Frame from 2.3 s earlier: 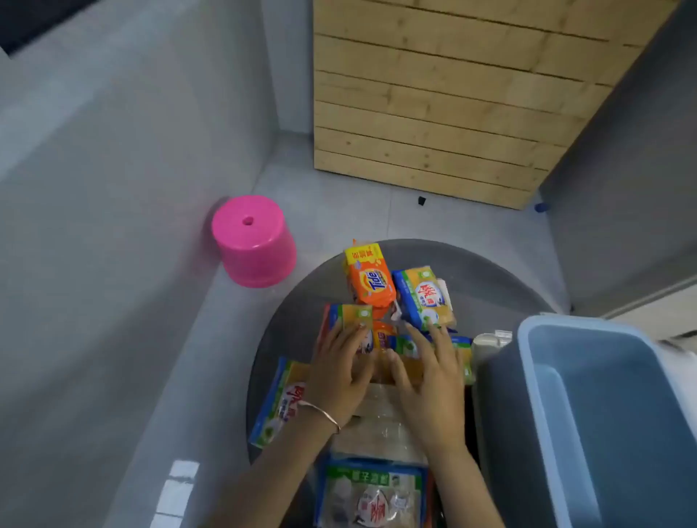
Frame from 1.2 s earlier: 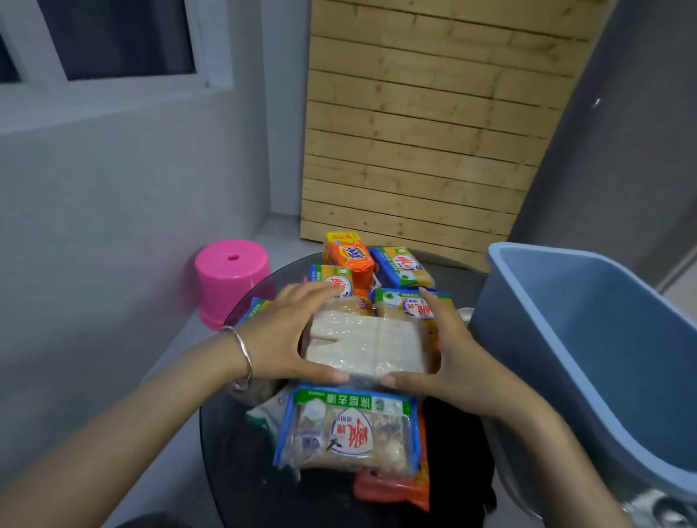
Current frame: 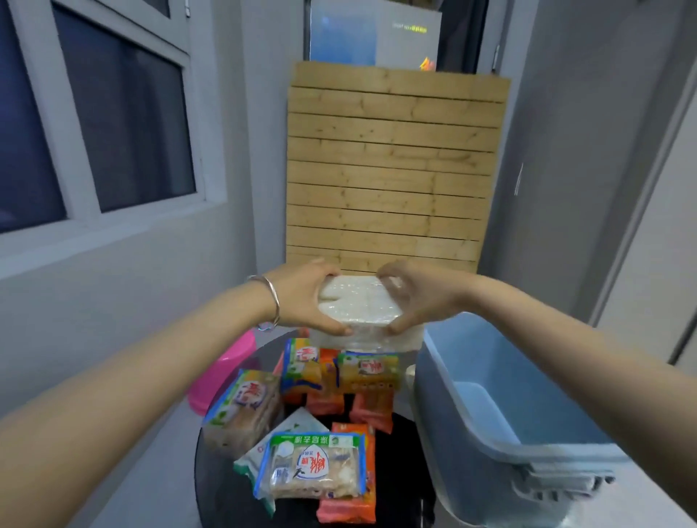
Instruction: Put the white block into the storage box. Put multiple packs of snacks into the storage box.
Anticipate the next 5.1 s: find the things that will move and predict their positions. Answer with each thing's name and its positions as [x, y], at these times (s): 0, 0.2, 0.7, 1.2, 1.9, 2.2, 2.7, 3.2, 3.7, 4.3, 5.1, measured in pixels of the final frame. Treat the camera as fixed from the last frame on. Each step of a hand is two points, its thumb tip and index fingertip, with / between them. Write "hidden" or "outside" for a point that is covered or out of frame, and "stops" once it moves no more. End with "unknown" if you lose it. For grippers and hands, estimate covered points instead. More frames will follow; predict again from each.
white plastic-wrapped block: [363, 308] [449, 294] [484, 361] [476, 400] [465, 396] [465, 387] [474, 381] stops
large tan soap pack with blue-green edge: [243, 409] [243, 409] [243, 409] [243, 409] [243, 409] [243, 409] [243, 409] [253, 402] [254, 349] [472, 299] [469, 407]
left hand: [354, 333]/[344, 277] [438, 317]/[424, 259] [481, 377]/[455, 341] [450, 401]/[437, 377] [433, 343]/[426, 316] [439, 336]/[424, 315] [366, 358]/[355, 336] [269, 416]/[254, 405] [260, 344]/[246, 346] [478, 293]/[456, 287] [446, 358]/[449, 357]
right hand: [382, 329]/[374, 268] [466, 313]/[451, 251] [500, 377]/[495, 344] [491, 414]/[490, 390] [468, 419]/[447, 359] [464, 409]/[445, 352] [400, 341]/[397, 309] [296, 398]/[310, 370] [287, 334]/[286, 345] [465, 272]/[453, 288] [452, 384]/[456, 402]

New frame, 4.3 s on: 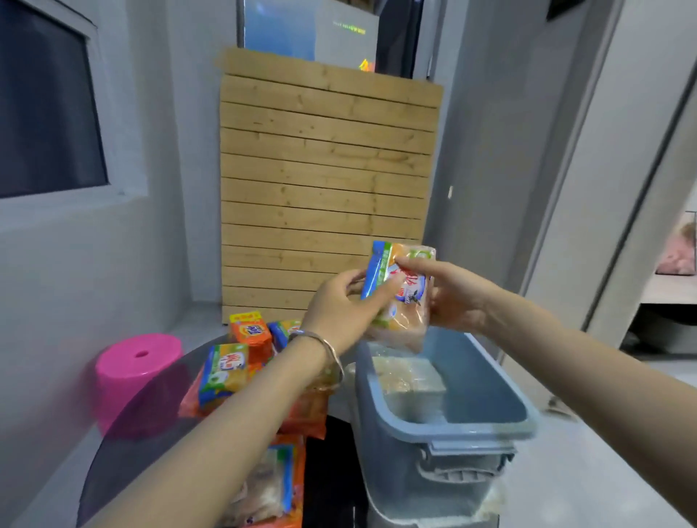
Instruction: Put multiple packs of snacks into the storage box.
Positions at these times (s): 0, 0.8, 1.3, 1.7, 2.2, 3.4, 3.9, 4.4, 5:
large tan soap pack with blue-green edge: [401, 292] [405, 400] [408, 413] stops
clear pale soap pack with blue-green edge: [261, 484] [261, 484] [261, 484] [261, 484] [261, 484] [261, 484] [258, 478] [268, 345] [244, 344]
yellow soap pack with blue-green edge: [225, 370] [225, 370] [225, 370] [225, 370] [225, 370] [225, 370] [225, 370] [227, 376] [215, 336]
left hand: [404, 284]/[385, 279] [380, 355]/[383, 353] [380, 356]/[382, 352] [382, 353]/[381, 352] [380, 356]/[382, 354] [251, 341]/[257, 343] [242, 519]/[255, 457] [220, 346]/[216, 341] [209, 341]/[210, 338]
right hand: [393, 264]/[382, 281] [387, 381]/[391, 399] [398, 394]/[408, 423] [411, 379]/[419, 389] [384, 349]/[401, 349] [322, 308]/[319, 334] [254, 435]/[262, 440] [259, 335]/[255, 347] [248, 329]/[243, 340]

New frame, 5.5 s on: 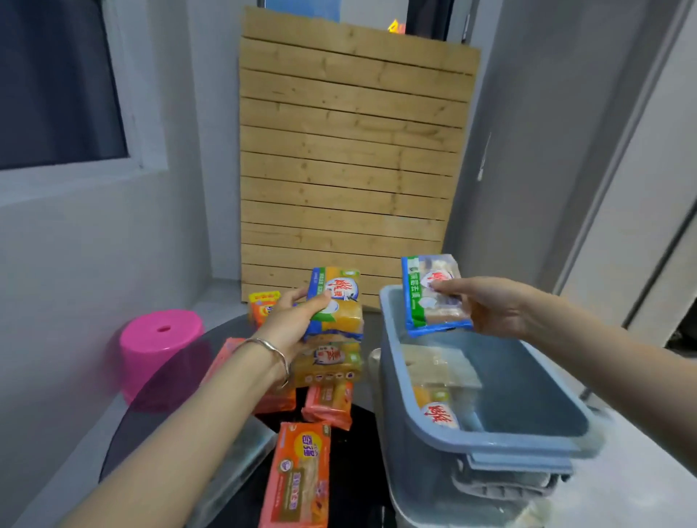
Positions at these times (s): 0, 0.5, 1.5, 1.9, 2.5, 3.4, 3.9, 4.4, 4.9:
clear pale soap pack with blue-green edge: [435, 293] [419, 351] [420, 356] stops
yellow soap pack with blue-green edge: [335, 302] [351, 310] [454, 302] [463, 352] [456, 352] stops
orange Tide soap pack: [264, 306] [264, 306] [264, 306] [264, 306] [264, 306] [267, 316] [266, 309] [305, 271] [456, 296]
left hand: [330, 294]/[321, 290] [349, 301]/[338, 295] [433, 283]/[407, 265] [401, 343]/[398, 324] [406, 334]/[393, 317] [218, 330]/[213, 322] [214, 315]/[213, 309] [286, 264]/[293, 256] [468, 272]/[464, 295]
right hand: [428, 290]/[423, 294] [410, 351]/[410, 360] [452, 338]/[438, 259] [464, 379]/[438, 323] [452, 375]/[435, 328] [243, 308]/[274, 291] [247, 306]/[275, 277] [292, 257]/[317, 233] [448, 244]/[435, 273]

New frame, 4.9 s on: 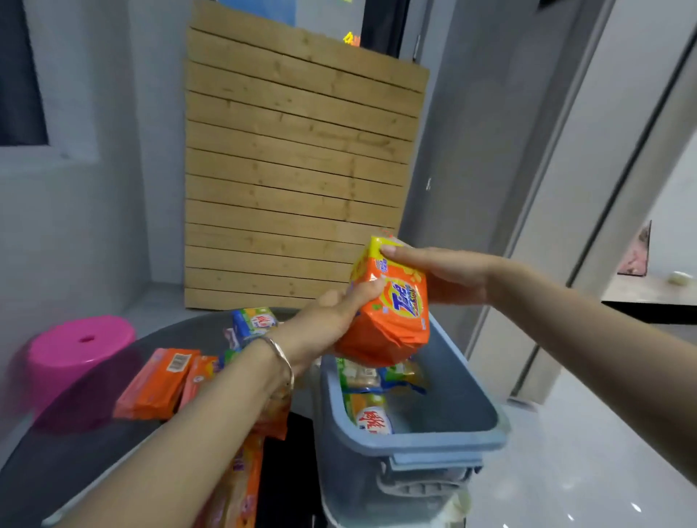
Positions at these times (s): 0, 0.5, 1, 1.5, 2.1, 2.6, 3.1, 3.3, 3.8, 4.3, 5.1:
orange Tide soap pack: [387, 303] [441, 377] [414, 405] [416, 410] stops
yellow soap pack with blue-green edge: [254, 367] [254, 367] [254, 367] [254, 367] [254, 367] [260, 370] [257, 355] [212, 322] [174, 342] [175, 347] [263, 336]
yellow soap pack with blue-green edge: [254, 324] [254, 324] [254, 324] [254, 324] [254, 324] [254, 324] [254, 324] [254, 324] [253, 328] [248, 318] [391, 378]
left hand: [394, 280]/[395, 302] [358, 340]/[331, 301] [346, 351]/[328, 306] [344, 349]/[330, 305] [292, 337]/[276, 325] [217, 358]/[219, 368] [239, 343]/[235, 340] [199, 320]/[175, 312] [156, 326]/[150, 332] [154, 325]/[150, 333] [244, 305]/[255, 316]
right hand: [379, 253]/[370, 281] [414, 340]/[407, 334] [388, 392]/[388, 387] [396, 388]/[395, 376] [361, 334]/[359, 355] [250, 320]/[259, 342] [260, 320]/[268, 342] [256, 291]/[256, 312] [230, 323]/[269, 319] [222, 314]/[243, 314] [359, 370]/[378, 350]

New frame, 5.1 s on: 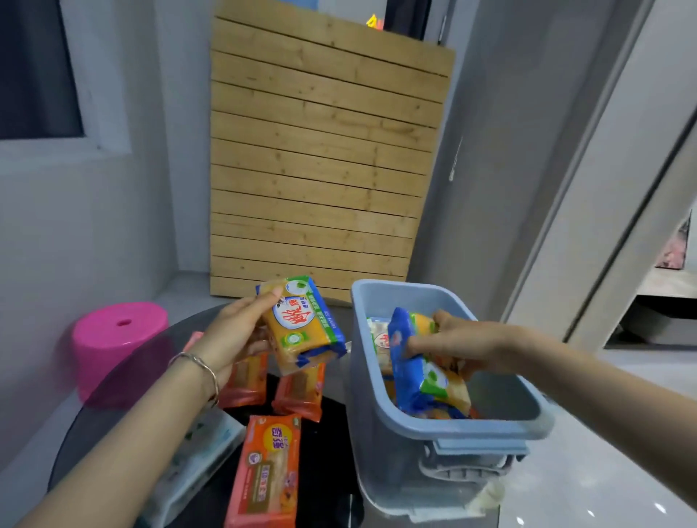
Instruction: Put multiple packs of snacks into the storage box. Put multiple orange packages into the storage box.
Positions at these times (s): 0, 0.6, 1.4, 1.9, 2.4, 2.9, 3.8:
yellow soap pack with blue-green edge: [301, 321] [384, 313] [463, 393] [455, 393] stops
yellow soap pack with blue-green edge: [427, 365] [409, 390] stops
orange soap package: [266, 470] [266, 470] [266, 470] [266, 470] [266, 470] [268, 471] [250, 369]
left hand: [282, 291]/[291, 301] [359, 276]/[363, 285] [448, 373]/[440, 369] [394, 324]/[397, 313] [233, 422]/[228, 385] [232, 468]/[233, 404] [245, 367]/[242, 347]
right hand: [397, 355]/[412, 337] [438, 282]/[421, 297] [457, 284]/[436, 313] [441, 300]/[438, 312] [240, 404]/[242, 379] [251, 444]/[282, 431] [292, 350]/[286, 348]

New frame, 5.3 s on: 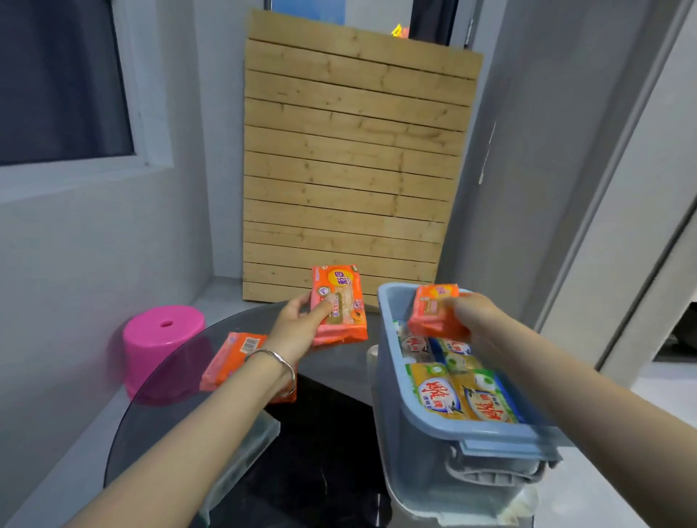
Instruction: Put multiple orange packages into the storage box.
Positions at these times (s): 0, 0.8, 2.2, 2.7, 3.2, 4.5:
orange soap package: [338, 303] [417, 289] [457, 338] stops
orange soap package: [437, 311] [414, 337] stops
orange soap package: [283, 386] [283, 386] [283, 386] [283, 386] [278, 370] [256, 365]
orange soap package with barcode: [234, 360] [234, 360] [234, 360] [234, 360] [236, 356] [224, 348]
left hand: [335, 295]/[325, 293] [417, 281]/[404, 284] [364, 313]/[357, 300] [233, 364]/[219, 361] [246, 369]/[224, 338] [223, 337]/[235, 351]
right hand: [441, 303]/[434, 302] [424, 325]/[418, 248] [412, 305]/[400, 283] [267, 343]/[288, 343] [259, 365]/[275, 378] [267, 367]/[260, 368]

